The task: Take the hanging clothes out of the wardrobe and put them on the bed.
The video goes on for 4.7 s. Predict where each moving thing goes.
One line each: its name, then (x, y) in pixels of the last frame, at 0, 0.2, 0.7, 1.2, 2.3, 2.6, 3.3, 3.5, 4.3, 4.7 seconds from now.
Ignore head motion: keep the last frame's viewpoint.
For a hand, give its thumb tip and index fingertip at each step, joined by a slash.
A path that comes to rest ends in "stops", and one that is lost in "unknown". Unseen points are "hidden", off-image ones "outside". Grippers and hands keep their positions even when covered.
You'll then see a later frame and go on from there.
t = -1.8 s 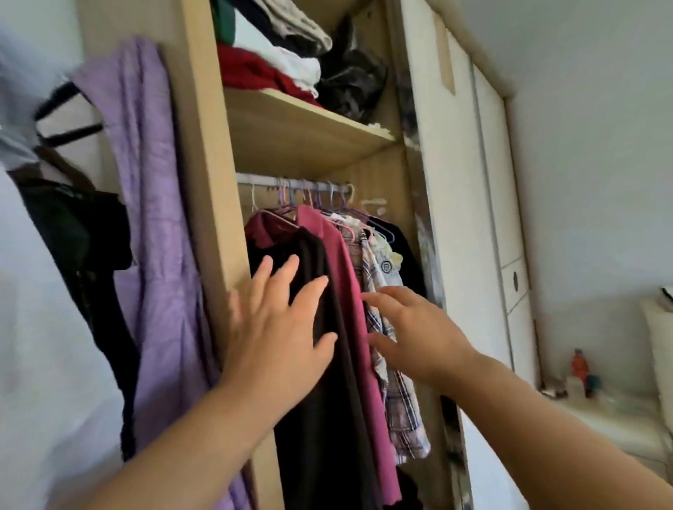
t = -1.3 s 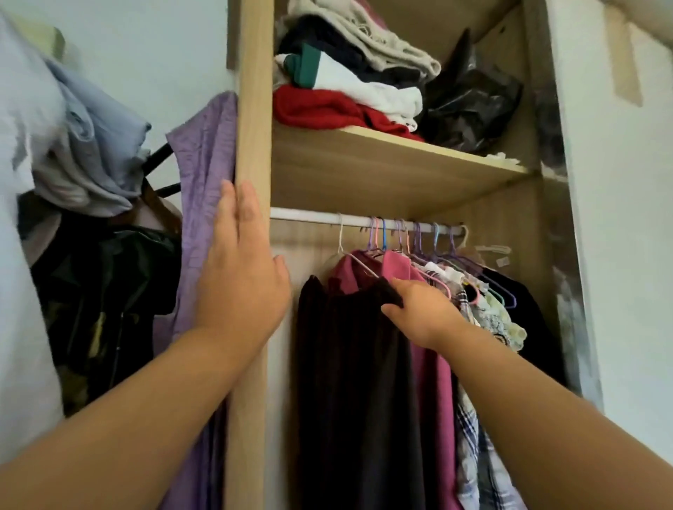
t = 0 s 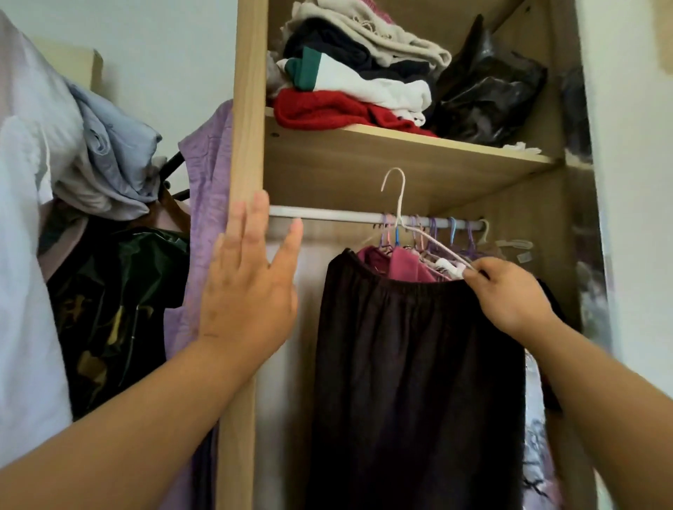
dark skirt on white hanger: (419, 394) (471, 478) outside hidden hidden hidden hidden hidden hidden hidden
magenta collared shirt on hanger: (400, 265) (400, 265) (400, 265) (400, 265) (400, 265) (400, 265) (400, 265) (400, 265) (400, 265) (396, 362)
left hand: (284, 288)/(286, 222) (379, 371)/(377, 295) outside unknown
right hand: (464, 267)/(465, 279) (548, 321)/(545, 337) unknown

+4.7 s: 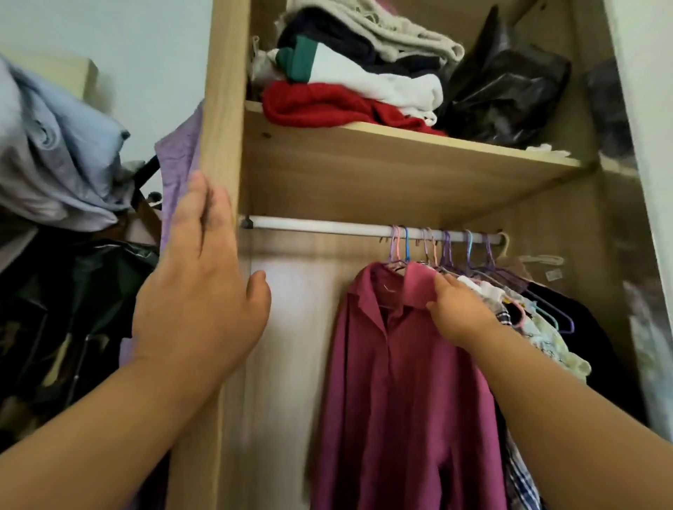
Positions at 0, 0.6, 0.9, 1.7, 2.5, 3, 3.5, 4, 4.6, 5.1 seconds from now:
magenta collared shirt on hanger: (405, 400) (394, 379) (402, 372) (480, 464) hidden hidden hidden hidden hidden hidden
left hand: (257, 274)/(207, 190) (254, 278)/(214, 192) (252, 278)/(218, 200) (313, 338)/(286, 243) outside unknown
right hand: (429, 302)/(438, 277) (419, 273)/(419, 276) (427, 255)/(427, 258) (543, 307)/(527, 287) unknown

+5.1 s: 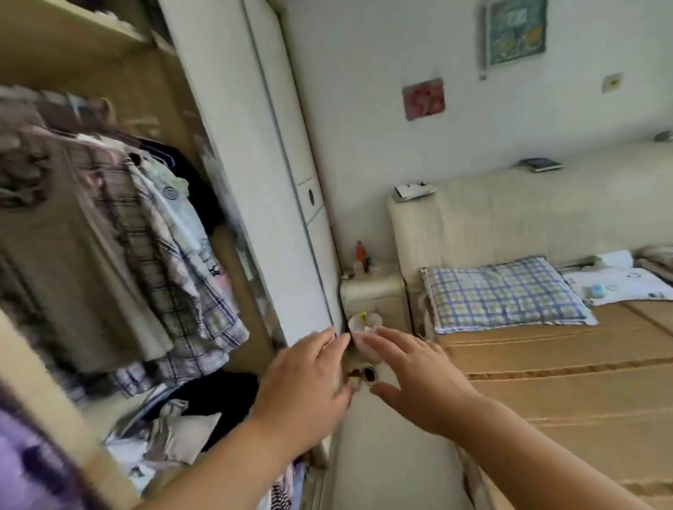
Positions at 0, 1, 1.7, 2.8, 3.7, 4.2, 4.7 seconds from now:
taupe tank top on pink hanger: (68, 268) (68, 268) (64, 255) (138, 281) (331, 471) outside outside
left hand: (356, 376)/(349, 321) outside outside (78, 209)/(35, 163) (255, 351)/(266, 345) outside outside
right hand: (366, 382)/(360, 325) (73, 178)/(58, 146) (42, 145)/(46, 149) (168, 182)/(166, 185) (413, 380)/(402, 390) outside outside

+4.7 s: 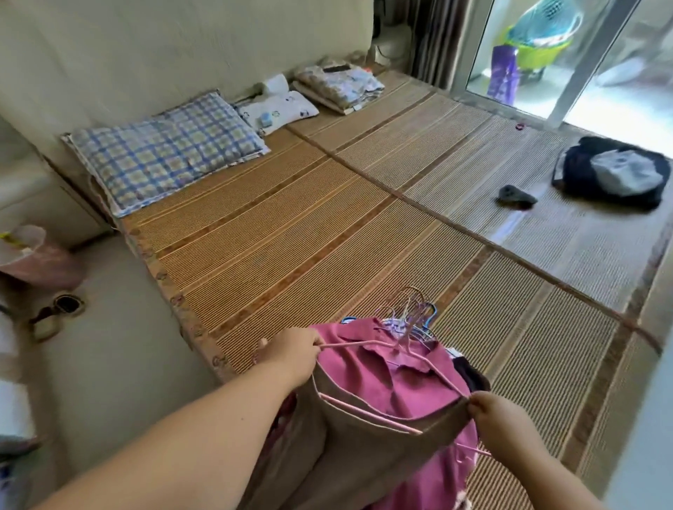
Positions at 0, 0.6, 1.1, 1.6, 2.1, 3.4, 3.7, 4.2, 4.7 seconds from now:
taupe tank top on pink hanger: (336, 452) (335, 415) stops
left hand: (317, 340)/(323, 351) (305, 344)/(304, 311) outside unknown
right hand: (469, 407)/(461, 415) (364, 314)/(358, 294) outside unknown

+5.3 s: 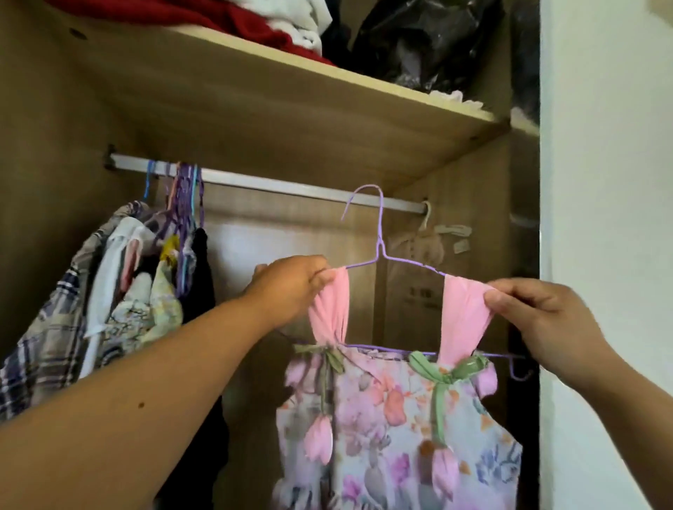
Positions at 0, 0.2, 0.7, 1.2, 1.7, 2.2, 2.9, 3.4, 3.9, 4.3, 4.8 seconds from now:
pink floral dress on purple hanger: (394, 442) outside hidden hidden hidden hidden hidden hidden hidden hidden hidden
left hand: (334, 268)/(320, 284) (370, 325)/(357, 340) outside unknown
right hand: (480, 292)/(470, 305) (523, 367)/(505, 371) unknown

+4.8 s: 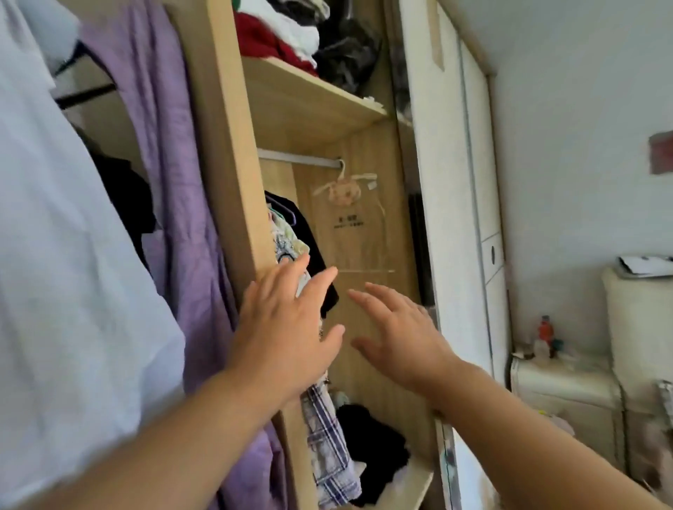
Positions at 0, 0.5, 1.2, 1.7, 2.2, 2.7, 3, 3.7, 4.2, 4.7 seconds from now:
black short-sleeved top on purple hanger: (310, 252) (310, 252) (302, 266) (308, 244) (390, 288) (467, 403) outside hidden hidden hidden
left hand: (342, 326)/(332, 265) (254, 165)/(218, 93) (241, 165)/(209, 100) (239, 164)/(207, 100) (317, 208)/(303, 161) (384, 291)/(386, 295) (459, 385)/(458, 388) unknown
right hand: (348, 337)/(346, 283) (296, 204)/(293, 183) (265, 191)/(268, 197) (306, 176)/(304, 182) (408, 207)/(398, 207) (532, 313)/(518, 309) outside unknown

